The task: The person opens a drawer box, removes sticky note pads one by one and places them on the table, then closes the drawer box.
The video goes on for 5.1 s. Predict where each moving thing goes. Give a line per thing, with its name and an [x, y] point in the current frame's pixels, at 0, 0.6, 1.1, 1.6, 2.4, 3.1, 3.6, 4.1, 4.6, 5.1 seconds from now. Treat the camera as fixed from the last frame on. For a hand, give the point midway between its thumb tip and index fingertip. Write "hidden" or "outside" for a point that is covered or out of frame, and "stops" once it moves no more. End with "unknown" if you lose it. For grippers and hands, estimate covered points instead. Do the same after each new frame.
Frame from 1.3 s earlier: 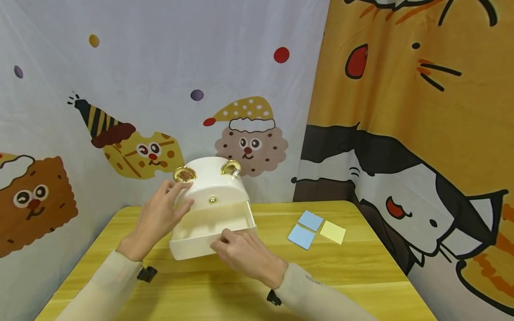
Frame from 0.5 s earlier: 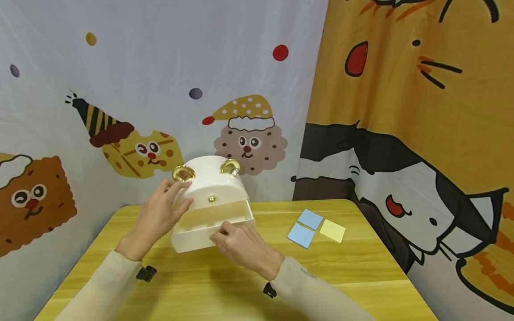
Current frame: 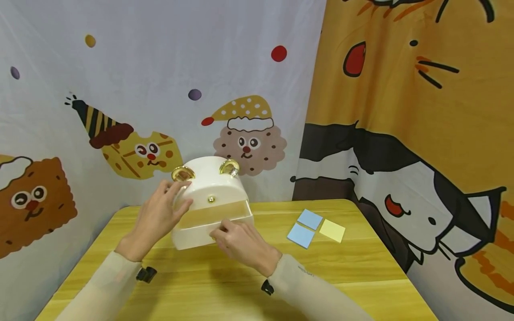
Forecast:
white rectangular drawer with gold knob: [212, 230] [212, 227] [212, 223] [212, 220] stops
right hand: [214, 238] [214, 233] [213, 229] [212, 226] [212, 222] [212, 224] [214, 230] [215, 237] stops

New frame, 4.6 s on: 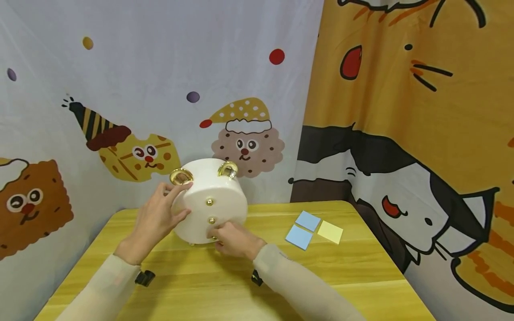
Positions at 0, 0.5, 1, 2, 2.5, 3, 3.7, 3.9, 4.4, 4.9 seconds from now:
white curved drawer with gold knob: [213, 236] [212, 236] [212, 236] [211, 238] [212, 241] [212, 243] [213, 248] [213, 249] [213, 252] [214, 254]
right hand: [213, 242] [214, 242] [214, 241] [215, 247] [215, 252] [217, 257] [219, 267] [219, 270] [221, 276] [223, 280]

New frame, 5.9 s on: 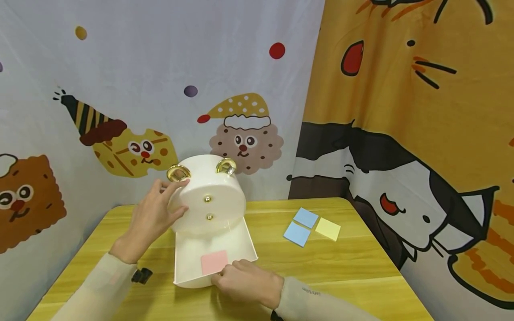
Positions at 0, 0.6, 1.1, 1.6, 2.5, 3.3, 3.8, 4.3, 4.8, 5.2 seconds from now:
right hand: [224, 285] [223, 286] [224, 283] [219, 271] [215, 248] [206, 251] [206, 260] [204, 267] stops

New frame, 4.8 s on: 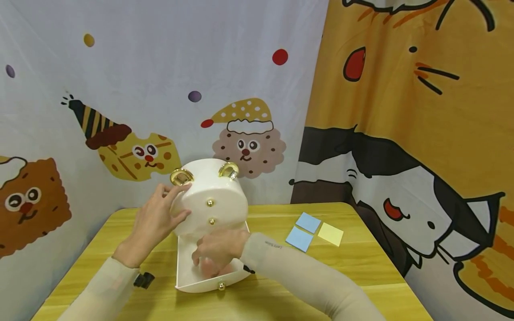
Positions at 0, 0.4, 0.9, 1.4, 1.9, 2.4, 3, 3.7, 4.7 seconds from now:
pink sticky note pad: [216, 267] [216, 267] [216, 269] [216, 269] [217, 269] [218, 269] [220, 266] [219, 259] [223, 249]
right hand: [205, 273] [204, 272] [208, 274] [209, 271] [209, 272] [210, 266] [210, 268] [213, 263] [219, 253]

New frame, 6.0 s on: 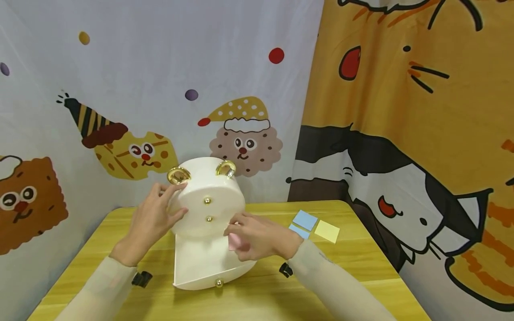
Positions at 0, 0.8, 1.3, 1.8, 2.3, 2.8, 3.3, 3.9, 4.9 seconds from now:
pink sticky note pad: [238, 242] [257, 238] [269, 238] [280, 239] [292, 240] [301, 240] [308, 240] [314, 244] [313, 245]
right hand: [232, 245] [251, 243] [262, 241] [276, 243] [291, 244] [300, 245] [308, 245] [313, 250] [313, 250]

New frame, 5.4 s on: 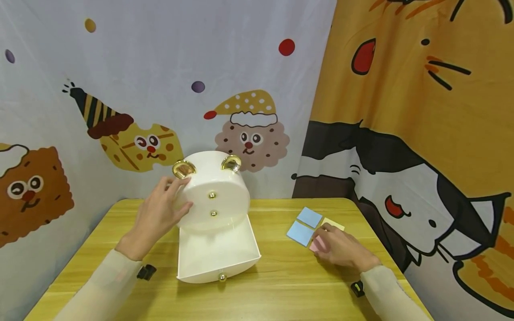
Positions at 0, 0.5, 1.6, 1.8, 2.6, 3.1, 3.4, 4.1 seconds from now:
right hand: [317, 248] [312, 242] [283, 250] [276, 253] [254, 270] [237, 281] [233, 285] [227, 285]

